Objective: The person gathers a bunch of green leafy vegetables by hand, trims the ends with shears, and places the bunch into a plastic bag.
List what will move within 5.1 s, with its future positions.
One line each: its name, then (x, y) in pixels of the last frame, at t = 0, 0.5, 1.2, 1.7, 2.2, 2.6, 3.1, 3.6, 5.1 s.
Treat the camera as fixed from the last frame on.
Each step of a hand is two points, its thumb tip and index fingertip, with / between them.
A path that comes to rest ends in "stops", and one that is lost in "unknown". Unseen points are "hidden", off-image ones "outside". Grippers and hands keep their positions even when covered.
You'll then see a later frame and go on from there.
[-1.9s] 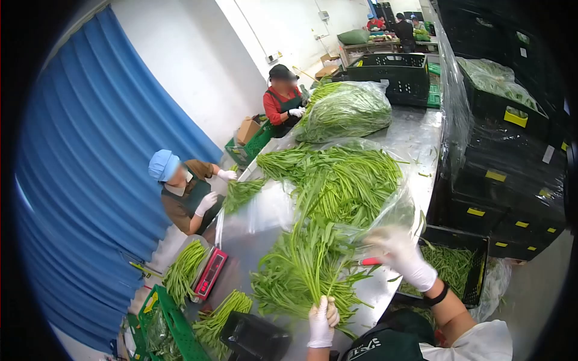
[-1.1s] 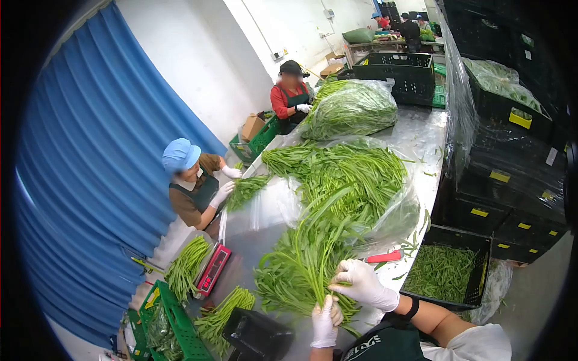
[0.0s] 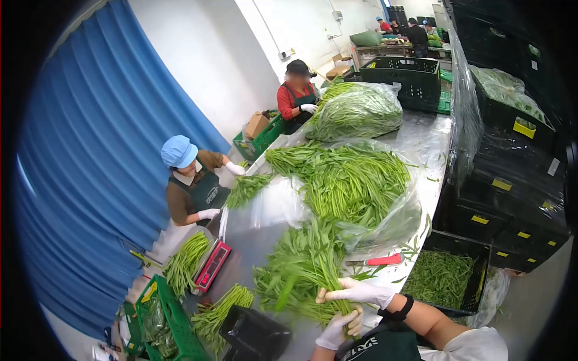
bunch of leafy greens: (321, 278) (304, 289) (262, 313) (266, 307) (269, 308) (278, 298) (238, 297) (287, 310) (299, 297)
bunch of leafy greens: hidden (303, 254) (305, 278) (320, 265) (320, 259) (313, 225) (327, 251) (328, 247) hidden
left hand: (353, 312)/(361, 312) (328, 297)/(331, 289) (294, 307)/(297, 300) (301, 304)/(305, 298) (307, 305)/(311, 299) (316, 299)/(320, 294) (292, 321)/(298, 317) (319, 347)/(310, 339) (289, 280)/(293, 278)
right hand: (327, 296)/(319, 297) (332, 310)/(326, 298) (333, 298)/(337, 283) (351, 280)/(352, 267) (352, 278)/(355, 266) (341, 265)/(340, 259) (350, 270)/(349, 266) (344, 275)/(343, 266) (369, 278)/(370, 278)

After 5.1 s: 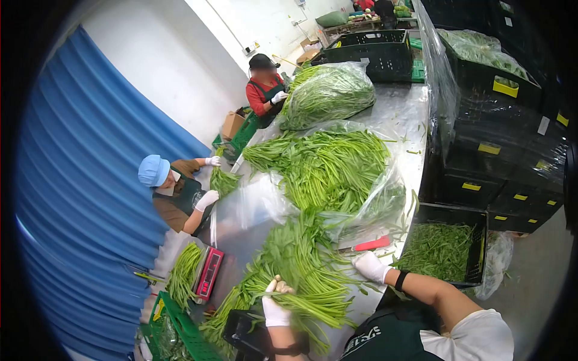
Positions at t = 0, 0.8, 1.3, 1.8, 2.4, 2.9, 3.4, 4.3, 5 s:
bunch of leafy greens: (284, 296) (295, 301) (295, 299) (295, 284) (291, 288) (299, 297) (292, 292) (289, 293) (293, 291)
left hand: (272, 281)/(276, 278) (280, 287)/(284, 283) (285, 287)/(288, 282) (295, 278)/(302, 265) (295, 281)/(296, 276) (290, 282)/(293, 280) (303, 286)/(302, 279) (291, 285)/(286, 279) (311, 284)/(307, 280)
right hand: (358, 264)/(359, 264) (370, 256)/(370, 252) (369, 249)/(368, 255) (341, 274)/(334, 266) (335, 290)/(330, 284) (398, 214)/(386, 216) (325, 288)/(324, 285) (390, 228)/(387, 222) (332, 287)/(327, 281)

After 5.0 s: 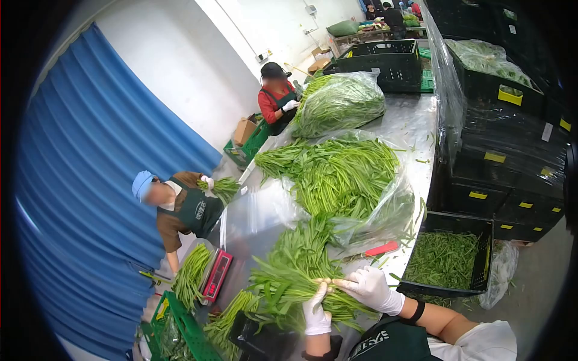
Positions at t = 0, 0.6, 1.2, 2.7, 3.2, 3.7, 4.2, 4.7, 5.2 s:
bunch of leafy greens: (305, 291) (303, 295) (294, 294) (286, 293) (285, 292) (283, 296) (297, 274) (298, 259) (301, 259)
left hand: (323, 284)/(319, 281) (297, 281)/(297, 281) (292, 281)/(301, 275) (277, 278)/(286, 274) (266, 279)/(275, 276) (266, 281)/(271, 279) (288, 274)/(308, 266) (331, 273)/(337, 269) (322, 281)/(327, 276)
right hand: (343, 288)/(338, 281) (376, 271)/(376, 240) (341, 303)/(332, 287) (322, 294)/(321, 289) (382, 268)/(376, 260) (368, 268)/(365, 265) (336, 326)/(327, 321) (339, 297)/(336, 279) (331, 310)/(322, 295)

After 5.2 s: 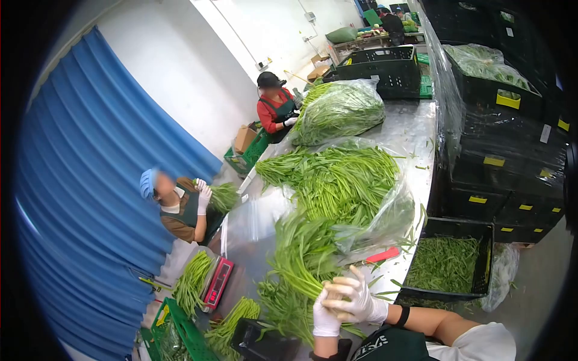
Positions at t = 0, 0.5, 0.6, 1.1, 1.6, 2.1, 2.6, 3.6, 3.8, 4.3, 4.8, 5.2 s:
bunch of leafy greens: (303, 266) (309, 275) (312, 275) (323, 271) (325, 265) (318, 268) (316, 264) (315, 256) (312, 261) (308, 260) (304, 263) (342, 259)
left hand: (324, 288)/(329, 283) (320, 303)/(327, 298) (325, 303)/(332, 302) (345, 302)/(350, 310) (357, 298)/(355, 298) (354, 296)/(353, 297) (352, 297)/(351, 301) (342, 291)/(336, 293) (340, 290)/(335, 292) (333, 291)/(326, 290) (332, 291)/(331, 292) (352, 320)/(350, 314)
right hand: (333, 317)/(324, 301) (344, 280)/(339, 268) (334, 283)/(331, 272) (356, 280)/(361, 280) (344, 289)/(348, 279) (391, 237)/(385, 234) (330, 282)/(333, 276) (329, 277)/(323, 261) (328, 274)/(325, 260) (327, 271)/(328, 261) (349, 329)/(348, 327) (365, 248)/(343, 259)

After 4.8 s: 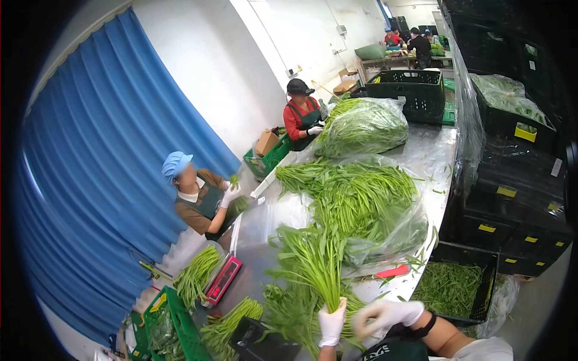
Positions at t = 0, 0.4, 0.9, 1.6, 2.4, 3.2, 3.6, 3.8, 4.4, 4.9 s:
bunch of leafy greens: (321, 269) (358, 270) (368, 299) (340, 296) (338, 288) (329, 286) (329, 288) (332, 288) (333, 288) (343, 286)
left hand: (344, 300)/(343, 300) (359, 329)/(358, 324) (341, 352)/(341, 346) (347, 343)/(350, 342) (344, 329)/(356, 329) (347, 330)/(358, 326) (345, 332)/(355, 327) (350, 329)/(356, 326) (346, 324)/(355, 326) (359, 326)/(367, 328)
right hand: (362, 336)/(360, 334) (381, 261)/(358, 269) (404, 239)/(370, 244) (428, 219)/(404, 218) (362, 310)/(361, 304) (352, 301)/(342, 299) (351, 310)/(339, 308) (353, 314)/(345, 310) (417, 271)/(415, 263) (363, 303)/(367, 301)

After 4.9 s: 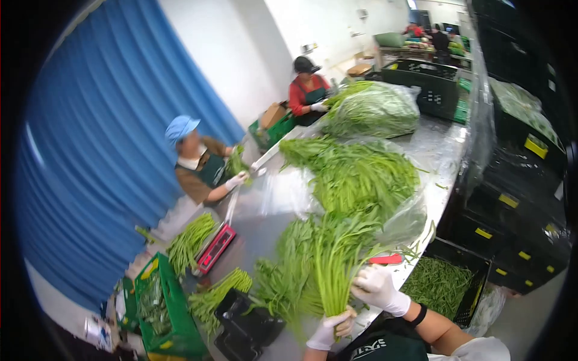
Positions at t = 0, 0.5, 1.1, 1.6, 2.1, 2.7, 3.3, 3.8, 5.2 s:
bunch of leafy greens: (336, 266) (269, 284) (283, 304) (281, 303) (304, 257) (403, 286) (351, 317) (381, 297) (366, 280)
red-handled knife: (378, 260) (378, 260) (378, 260) (378, 260) (378, 260) (378, 260) (370, 261) (426, 274) (400, 248)
left hand: (347, 310)/(354, 314) (298, 324)/(298, 325) (309, 333)/(306, 335) (304, 329)/(305, 328) (330, 280)/(336, 278) (369, 314)/(373, 305) (353, 306)/(350, 305) (393, 276)/(391, 274) (352, 249)/(350, 255)
right hand: (353, 287)/(359, 285) (350, 317)/(347, 309) (314, 344)/(309, 341) (329, 320)/(316, 310) (347, 305)/(344, 286) (382, 299)/(377, 294) (379, 261)/(377, 255) (425, 281)/(427, 272) (354, 283)/(344, 246)

